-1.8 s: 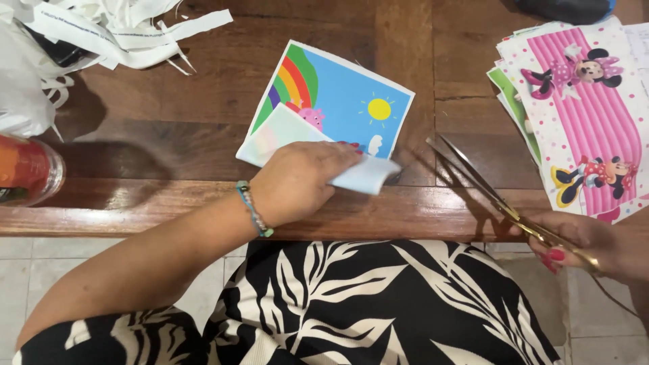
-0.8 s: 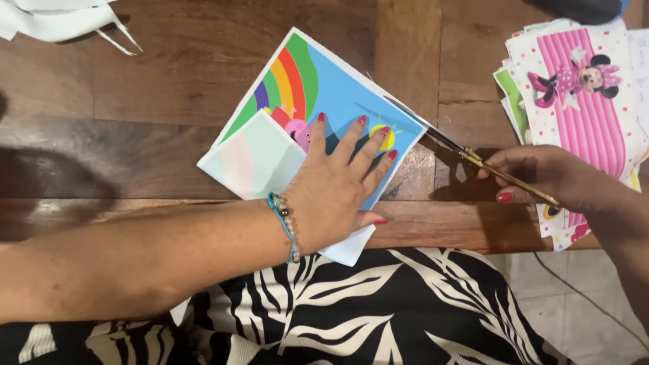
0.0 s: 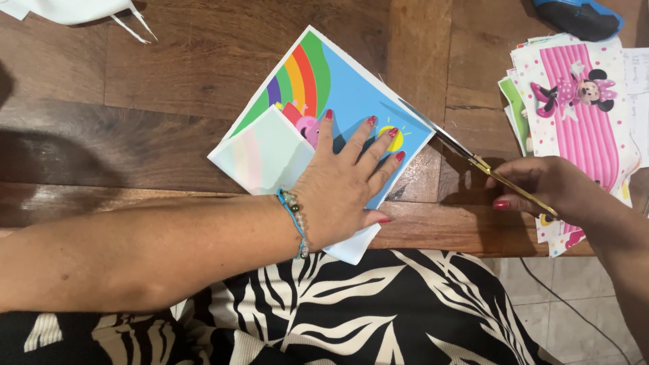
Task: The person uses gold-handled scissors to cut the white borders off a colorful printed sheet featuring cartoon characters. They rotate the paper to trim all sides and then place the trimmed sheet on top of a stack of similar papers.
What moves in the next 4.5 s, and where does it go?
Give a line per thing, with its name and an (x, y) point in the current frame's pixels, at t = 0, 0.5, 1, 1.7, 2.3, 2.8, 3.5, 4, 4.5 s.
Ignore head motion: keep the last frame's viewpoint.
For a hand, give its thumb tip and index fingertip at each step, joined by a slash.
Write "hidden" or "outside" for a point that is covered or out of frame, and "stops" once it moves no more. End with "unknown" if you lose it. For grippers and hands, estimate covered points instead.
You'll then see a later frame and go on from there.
gold-handled scissors: (479, 163) (470, 157) (467, 152) (462, 149) (459, 144) (454, 139) (451, 136) (448, 131) (442, 125)
right hand: (498, 210)/(489, 189) (488, 208)/(481, 183) (488, 203)/(480, 179) (477, 198)/(474, 173) (473, 194)/(472, 171) (465, 186)/(468, 166) (456, 180)/(463, 161) (450, 176)/(458, 159) (446, 173)/(462, 158)

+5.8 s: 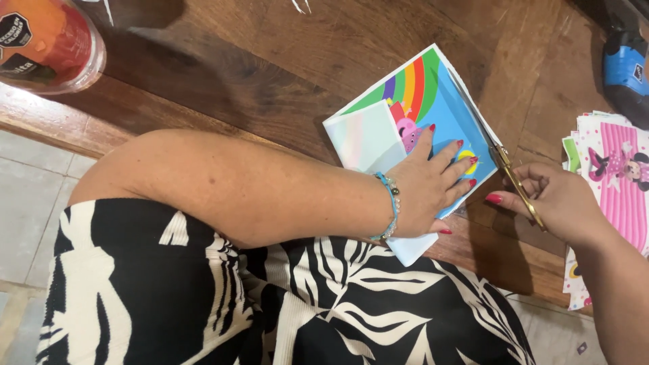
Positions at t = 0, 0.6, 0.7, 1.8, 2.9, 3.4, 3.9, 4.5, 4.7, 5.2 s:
gold-handled scissors: (500, 154) (494, 150) (493, 149) (490, 137) (486, 123) (486, 121) (484, 116) (479, 107) (476, 104) (475, 100)
left hand: (451, 230)/(476, 183) (450, 229)/(474, 189) (449, 230)/(474, 189) (448, 232)/(473, 192) (428, 234)/(452, 199) (437, 225)/(460, 190) (429, 225)/(459, 189) stops
right hand: (488, 198)/(505, 191) (487, 192)/(505, 188) (485, 192)/(503, 186) (483, 181)/(508, 169) (471, 170)/(510, 159) (468, 167)/(506, 152) (464, 161)/(498, 149) (459, 155)/(498, 141) (459, 153)/(495, 140) (457, 148)/(494, 138)

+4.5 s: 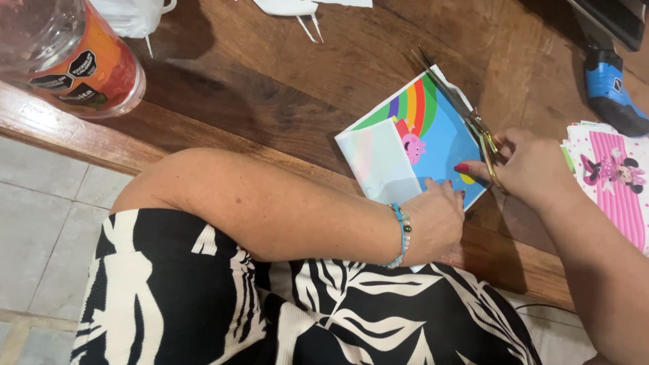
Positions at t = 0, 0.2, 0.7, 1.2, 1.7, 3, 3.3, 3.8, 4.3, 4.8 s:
gold-handled scissors: (476, 123) (473, 120) (471, 117) (470, 113) (470, 108) (542, 68) (546, 71) (523, 49) (563, 24) (563, 24)
Peppa Pig printed sheet: (415, 151) (415, 150) (414, 151) (415, 150) (413, 149) (405, 156) (407, 164) (438, 164) (494, 137) (460, 130)
white border strip: hidden (446, 81) (446, 81) (446, 81) (446, 81) outside outside stops
left hand: (435, 233)/(459, 202) (435, 235)/(460, 204) (436, 234)/(462, 201) (435, 235)/(462, 198) (434, 233)/(460, 200) (407, 16)/outside (445, 122)/(460, 88) (470, 132)/(480, 118) (540, 79)/(546, 50) (395, 72)/(382, 11)
right hand: (460, 167)/(494, 154) (460, 165)/(492, 152) (458, 161)/(491, 151) (456, 156)/(488, 144) (454, 153)/(491, 139) (538, 114)/(553, 100) (466, 168)/(476, 162) (516, 71)/(500, 59) (506, 127)/(471, 126) (518, 114)/(517, 99)

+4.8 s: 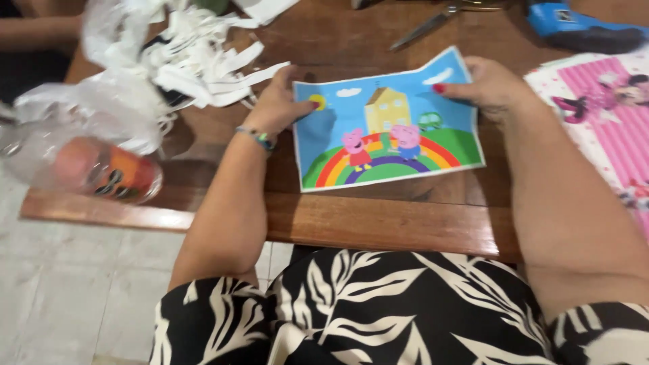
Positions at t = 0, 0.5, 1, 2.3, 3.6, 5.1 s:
Peppa Pig printed sheet: (387, 127) (382, 131) outside (609, 114) (607, 132) (607, 132)
left hand: (316, 106)/(296, 71) (312, 114)/(316, 99) (551, 42)/(592, 29) (384, 222)/(390, 216) (379, 123)/(376, 120) (278, 57)/(265, 33)
right hand: (434, 93)/(435, 81) (449, 105)/(445, 84) outside outside (382, 125)/(383, 118) (389, 122)/(391, 118)

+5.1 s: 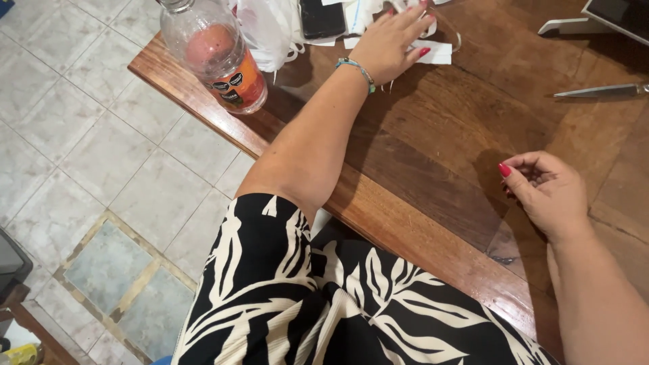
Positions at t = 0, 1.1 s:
left hand: (427, 45)/(430, 15) (338, 14)/(334, 5)

